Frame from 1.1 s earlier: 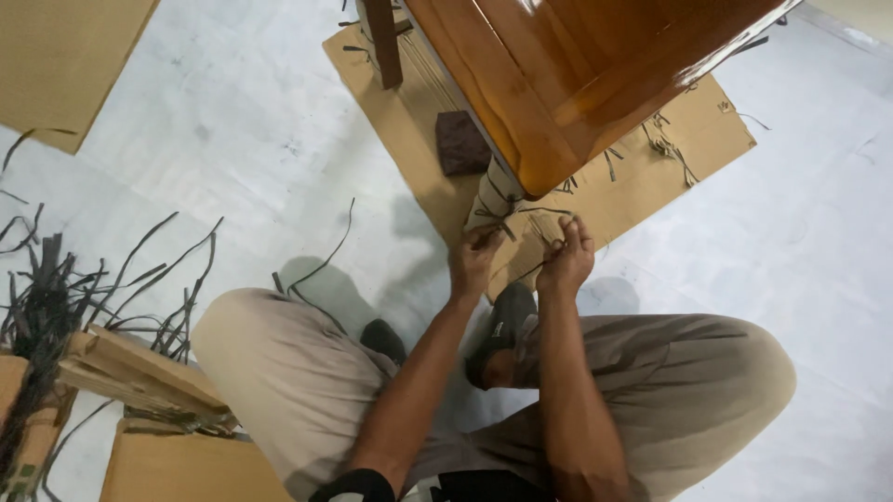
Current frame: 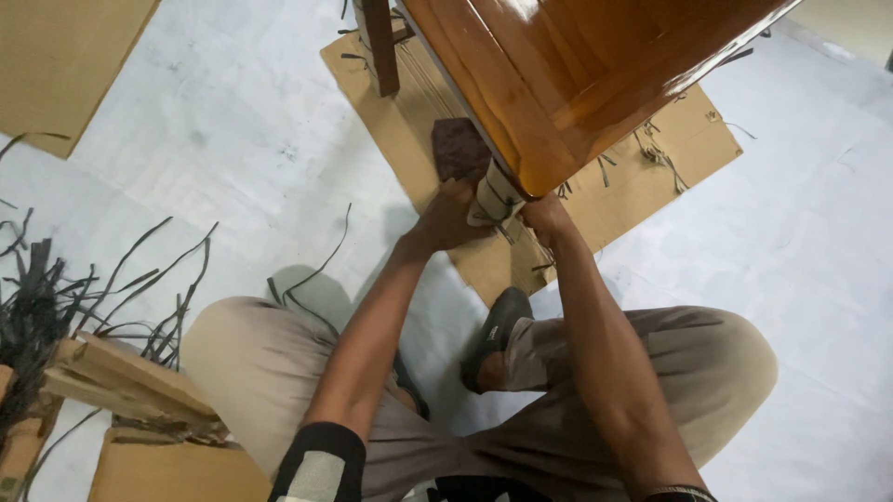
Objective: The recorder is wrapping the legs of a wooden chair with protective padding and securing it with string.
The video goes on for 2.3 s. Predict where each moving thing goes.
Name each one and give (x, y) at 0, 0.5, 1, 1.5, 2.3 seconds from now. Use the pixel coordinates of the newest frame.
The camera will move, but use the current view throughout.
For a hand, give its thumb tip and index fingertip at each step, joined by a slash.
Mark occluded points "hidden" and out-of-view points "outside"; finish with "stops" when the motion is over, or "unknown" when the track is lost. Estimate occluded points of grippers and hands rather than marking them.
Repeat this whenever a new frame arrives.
black tying string: (505, 223) (501, 224) (499, 226) (484, 231) (465, 243)
left hand: (504, 232)/(493, 172) (499, 233)/(484, 204) (493, 230)/(471, 232) (482, 231)/(482, 235) (459, 241)/(455, 237)
right hand: (526, 183)/(521, 182) (519, 196)/(517, 197) (516, 230)/(516, 239) (487, 251)/(481, 246) (471, 255)/(468, 246)

